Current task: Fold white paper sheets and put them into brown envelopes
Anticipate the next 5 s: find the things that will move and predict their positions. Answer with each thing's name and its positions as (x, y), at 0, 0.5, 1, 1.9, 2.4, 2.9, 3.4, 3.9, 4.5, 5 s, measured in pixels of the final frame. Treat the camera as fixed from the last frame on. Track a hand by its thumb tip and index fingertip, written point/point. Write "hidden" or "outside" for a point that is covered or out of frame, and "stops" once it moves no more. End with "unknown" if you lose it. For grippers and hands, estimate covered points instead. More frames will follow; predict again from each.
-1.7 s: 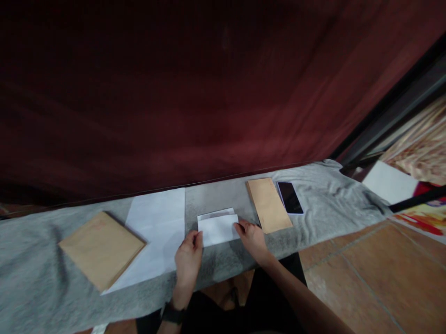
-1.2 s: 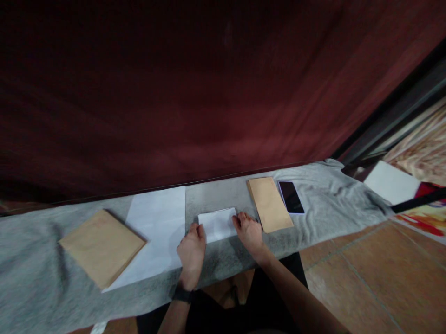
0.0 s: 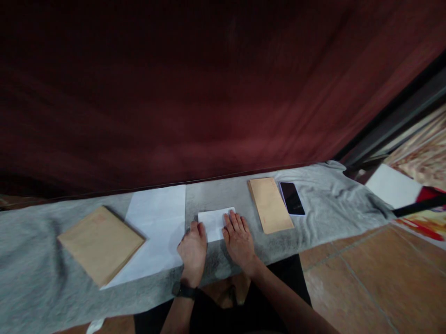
folded white paper: (217, 225) (217, 224) (218, 224) (218, 225) (223, 215) (218, 233) stops
left hand: (200, 226)/(197, 228) (225, 233)/(222, 218) (218, 237)/(211, 221) (206, 235)/(199, 226) (205, 230)/(201, 224) (202, 238)/(198, 224) (204, 239)/(203, 220) (230, 244)/(224, 225) (218, 245)/(210, 228) (218, 245)/(211, 227)

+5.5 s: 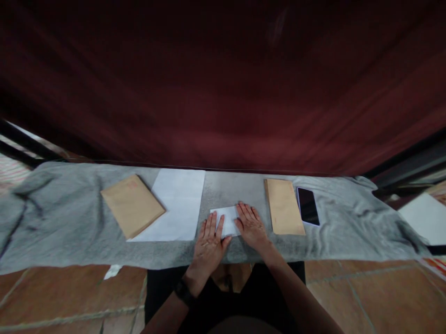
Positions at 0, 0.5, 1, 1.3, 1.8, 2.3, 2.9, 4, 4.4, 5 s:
left hand: (228, 237)/(223, 218) (227, 240)/(217, 219) (224, 239)/(217, 218) (225, 239)/(217, 218) (235, 241)/(233, 221) (234, 243)/(235, 224) (228, 239)/(230, 219) (231, 233)/(229, 214) (234, 229)/(232, 213) (227, 227)/(226, 210)
right hand: (237, 221)/(236, 207) (240, 220)/(241, 206) (226, 231)/(226, 216) (237, 224)/(239, 208) (239, 224)/(241, 209) (238, 212)/(235, 206) (234, 229)/(230, 218) (246, 249)/(243, 231) (246, 248)/(244, 231) (230, 232)/(231, 217)

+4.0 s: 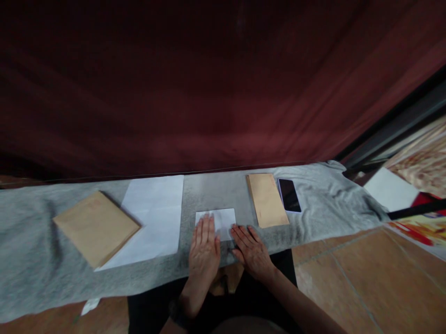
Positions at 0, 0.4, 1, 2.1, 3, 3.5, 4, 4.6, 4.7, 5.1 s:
left hand: (217, 237)/(212, 219) (221, 232)/(217, 216) (212, 231)/(210, 214) (211, 248)/(207, 228) (214, 258)/(213, 237) (211, 256)/(206, 236) (217, 234)/(209, 216) (202, 227)/(192, 215) (205, 227)/(194, 215) (210, 230)/(200, 219)
right hand: (234, 250)/(230, 232) (234, 249)/(230, 232) (216, 236)/(215, 220) (226, 228)/(226, 212) (219, 252)/(216, 231) (229, 249)/(228, 229) (229, 249)/(227, 230) (227, 247)/(226, 228) (226, 245)/(224, 226) (229, 229)/(219, 230)

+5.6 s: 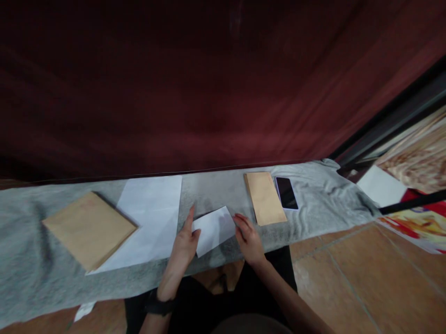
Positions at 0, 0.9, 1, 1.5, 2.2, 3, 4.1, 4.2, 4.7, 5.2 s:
folded white paper: (214, 230) (210, 228) (210, 228) (213, 227) (211, 227) (225, 212) (218, 225) stops
left hand: (197, 230)/(191, 209) (235, 231)/(236, 215) (234, 229)/(235, 212) (223, 224)/(219, 208) (201, 233)/(194, 223) (209, 230)/(204, 222) (201, 232)/(197, 217) (200, 231)/(196, 216) (222, 236)/(215, 219) (211, 240)/(204, 221)
right hand: (238, 228)/(234, 217) (229, 251)/(223, 239) (229, 252)/(222, 239) (231, 252)/(223, 237) (230, 239)/(227, 223) (231, 226)/(222, 229) (224, 237)/(219, 223) (222, 237)/(219, 223) (226, 237)/(219, 222) (222, 236)/(219, 223)

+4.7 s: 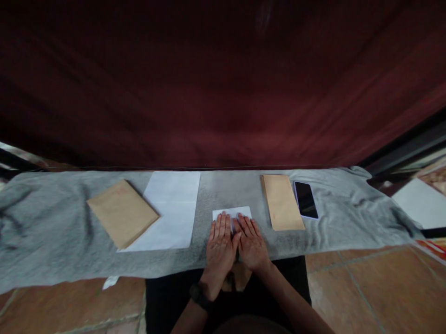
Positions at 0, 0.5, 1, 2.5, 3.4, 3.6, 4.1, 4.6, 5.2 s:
folded white paper: (232, 222) (233, 224) (231, 225) (236, 226) (226, 230) stops
brown envelope: (123, 213) (123, 213) (123, 213) (123, 213) (123, 213) (123, 213) (120, 214) (158, 221) (206, 230)
left hand: (235, 235)/(229, 217) (224, 237)/(219, 218) (223, 238)/(225, 219) (235, 242)/(230, 223) (224, 251)/(221, 230) (221, 253)/(222, 233) (141, 229)/(111, 227) unknown
right hand: (239, 236)/(233, 221) (235, 235)/(233, 221) (230, 230)/(225, 216) (239, 228)/(242, 211) (232, 240)/(229, 222) (226, 238)/(220, 223) (224, 238)/(220, 222) unknown

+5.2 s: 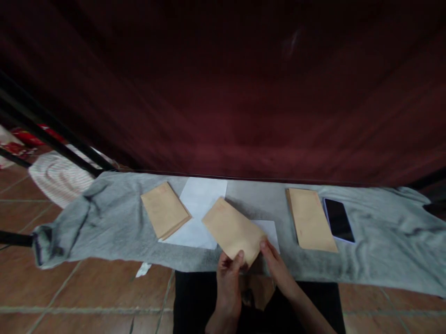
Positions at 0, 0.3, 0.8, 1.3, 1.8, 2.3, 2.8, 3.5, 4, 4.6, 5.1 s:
brown envelope: (234, 233) (242, 239) (244, 260) (260, 275) (256, 265) (259, 260) (260, 252) (243, 251) (206, 225) (208, 223) (205, 219)
left hand: (243, 252)/(240, 246) (253, 266)/(256, 274) (256, 293)/(259, 241) (265, 323)/(270, 254) (265, 288)/(270, 248) (265, 280)/(278, 249) (262, 270)/(280, 242) (244, 261)/(262, 236) (208, 233)/(221, 207) (205, 234)/(216, 208) (203, 240)/(213, 210)
right hand: (258, 244)/(250, 234) (264, 246)/(255, 244) (271, 257)/(261, 254) (281, 279)/(270, 277) (283, 263)/(272, 256) (287, 265)/(277, 256) (284, 251)/(278, 246) (273, 258)/(270, 251) (271, 239)/(265, 233) (256, 240)/(255, 225) (256, 240)/(257, 224)

